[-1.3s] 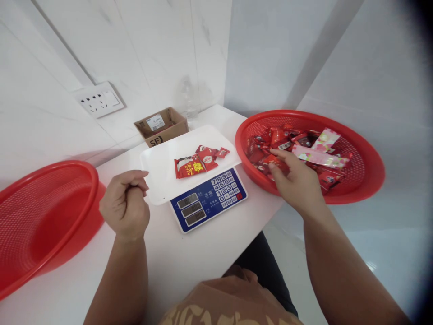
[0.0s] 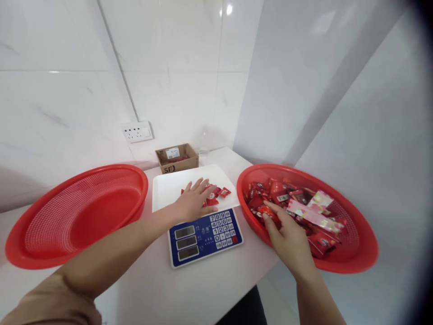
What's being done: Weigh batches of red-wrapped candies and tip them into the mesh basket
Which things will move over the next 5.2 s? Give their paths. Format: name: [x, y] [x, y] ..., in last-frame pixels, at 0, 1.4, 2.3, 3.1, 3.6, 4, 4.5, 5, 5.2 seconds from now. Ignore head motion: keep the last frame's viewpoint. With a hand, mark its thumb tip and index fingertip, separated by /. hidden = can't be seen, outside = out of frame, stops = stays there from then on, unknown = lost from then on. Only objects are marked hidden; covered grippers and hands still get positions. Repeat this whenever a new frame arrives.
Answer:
bunch of red-wrapped candies: [211, 194] [212, 188] [119, 199] [110, 202] stops
small orange-red candy: [267, 213] [265, 213] [264, 213] [195, 196] stops
left hand: [218, 209]/[216, 186] [231, 191]/[224, 182] [130, 188]/[131, 190] [173, 196]/[173, 184] [175, 199]/[177, 189] [172, 200]/[173, 189] stops
right hand: [266, 215]/[263, 202] [264, 216]/[261, 205] [264, 217]/[262, 206] [254, 208]/[249, 194] [280, 233]/[261, 220] [267, 201]/[256, 195] [252, 215]/[243, 193] [265, 197]/[255, 190] [258, 213]/[247, 198]

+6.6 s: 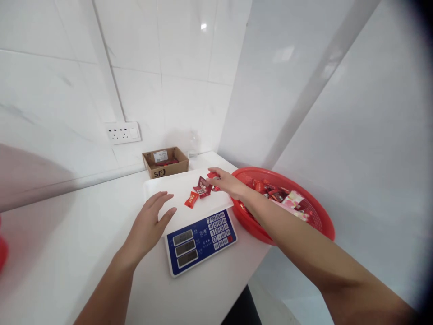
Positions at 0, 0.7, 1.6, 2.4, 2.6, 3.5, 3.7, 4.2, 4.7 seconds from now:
handful of red-wrapped candies: [206, 184] [206, 193] [213, 192] stops
red candy with yellow lettering: hidden hidden hidden [244, 183] [216, 187] [192, 205] [200, 202] stops
left hand: [173, 208]/[173, 196] [176, 208]/[174, 197] [177, 209]/[175, 197] [177, 209]/[176, 198] [178, 210]/[177, 198] [178, 211]/[177, 198] [178, 210]/[177, 198] [165, 202]/[164, 192] [164, 201]/[162, 190]
right hand: [207, 180]/[207, 169] [210, 197]/[201, 188] [254, 225]/[239, 218] [247, 195]/[244, 193] [222, 203]/[218, 201] [195, 210]/[187, 205] [199, 204]/[195, 208] [255, 200]/[252, 191] [256, 222]/[253, 222]

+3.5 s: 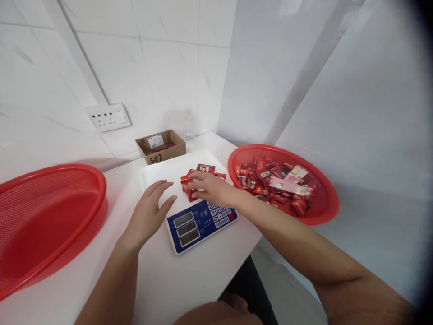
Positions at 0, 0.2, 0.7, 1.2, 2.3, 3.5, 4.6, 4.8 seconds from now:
red mesh basket full of candies: [283, 184] [283, 184] [283, 184] [284, 186] [292, 186] [290, 186] [293, 187] [294, 187]
red mesh basket: [46, 224] [46, 224] [46, 224] [46, 224] [46, 224] [73, 216] [41, 230] [41, 230]
red candy with yellow lettering: [191, 189] [199, 185] stops
left hand: [175, 196]/[173, 183] [174, 195]/[173, 183] [159, 188]/[157, 178] [157, 187]/[154, 176] [166, 210]/[163, 199] [143, 207]/[134, 194] [211, 180]/[209, 175] [201, 175]/[204, 173]
right hand: [193, 193]/[185, 189] [197, 187]/[193, 191] [255, 178]/[253, 170] [256, 200]/[254, 200] [256, 201]/[255, 201] [255, 201]/[253, 198] stops

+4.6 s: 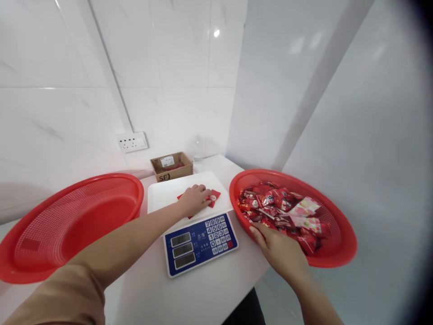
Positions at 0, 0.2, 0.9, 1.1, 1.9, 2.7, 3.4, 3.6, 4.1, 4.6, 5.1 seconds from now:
handful of red-wrapped candies: [206, 196] [201, 194] [113, 223] [95, 223] [95, 223] [95, 223] [95, 223] [95, 223] [95, 223] [95, 223] hidden
red candy with yellow lettering: [200, 206] [200, 206] [200, 206] [200, 206] [206, 195] [155, 217] [86, 247] [86, 247] [86, 247] hidden hidden
handful of red and white candies: hidden hidden hidden hidden hidden hidden [253, 195] [257, 185] [199, 201] [196, 201] [193, 201]
left hand: [211, 202]/[211, 197] [202, 196]/[206, 194] [125, 197]/[128, 183] [166, 214]/[168, 193] [216, 195]/[212, 195] [123, 217]/[125, 210] [179, 213]/[179, 200] [179, 215]/[180, 203] [180, 221]/[179, 201] [181, 224]/[185, 210] [181, 224]/[185, 210]
right hand: [253, 228]/[251, 226] [254, 228]/[251, 226] [254, 229]/[251, 225] [254, 230]/[251, 226] [255, 229]/[250, 226] [250, 218]/[240, 208] [253, 203]/[247, 195] [251, 189]/[251, 183] [198, 202]/[196, 190] [200, 186]/[198, 176] [207, 207]/[198, 199]

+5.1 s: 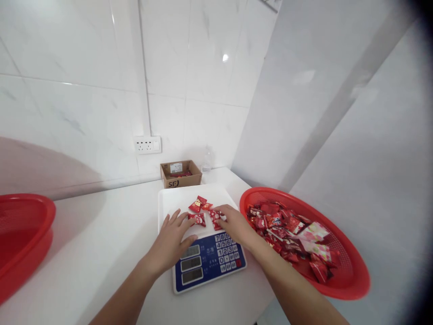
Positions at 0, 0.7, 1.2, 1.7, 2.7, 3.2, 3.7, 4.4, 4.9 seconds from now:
red mesh basket full of candies: [304, 242] [304, 242] [304, 242] [304, 242] [304, 242] [304, 242] [304, 242] [313, 245] [316, 244]
handful of red and white candies: [205, 212] [208, 211] [208, 211] [208, 211] [208, 211] [202, 208] [209, 211] [216, 212] [218, 206]
left hand: [195, 235]/[198, 220] [189, 222]/[190, 213] [190, 225]/[194, 215] [190, 225]/[194, 215] [190, 226]/[194, 216] [190, 228]/[195, 216] [191, 229]/[195, 217] [221, 222]/[214, 198] [209, 204]/[213, 192]
right hand: [219, 220]/[211, 210] [252, 209]/[245, 208] [249, 229]/[251, 233] [247, 204]/[248, 207] [253, 217]/[250, 204] [197, 224]/[196, 207] [243, 234]/[241, 219] [261, 247]/[251, 230] [261, 249]/[250, 232]

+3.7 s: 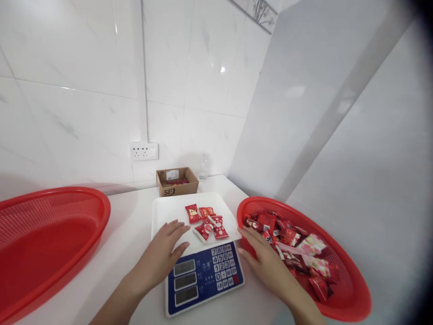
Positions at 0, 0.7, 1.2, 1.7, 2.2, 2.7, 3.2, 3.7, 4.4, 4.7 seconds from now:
red mesh basket full of candies: [303, 257] [318, 260] [320, 260] [319, 260] [316, 259] [315, 260] [313, 261] [313, 262] [303, 251] [302, 251]
handful of red and white candies: [206, 223] [214, 223] [216, 217] [222, 220] [223, 216] [223, 215] [218, 210] [219, 214] hidden hidden
left hand: [186, 243]/[191, 229] [218, 234]/[211, 208] [205, 215]/[210, 201] [238, 230]/[225, 206] [237, 225]/[229, 210] [227, 219]/[225, 212] [221, 213]/[221, 205] [222, 218]/[219, 212] unknown
right hand: [242, 248]/[238, 230] [260, 262]/[249, 243] [260, 264]/[248, 245] [261, 265]/[249, 244] [260, 265]/[249, 244] [261, 266]/[249, 245] [260, 266]/[249, 244] [260, 267]/[249, 244] stops

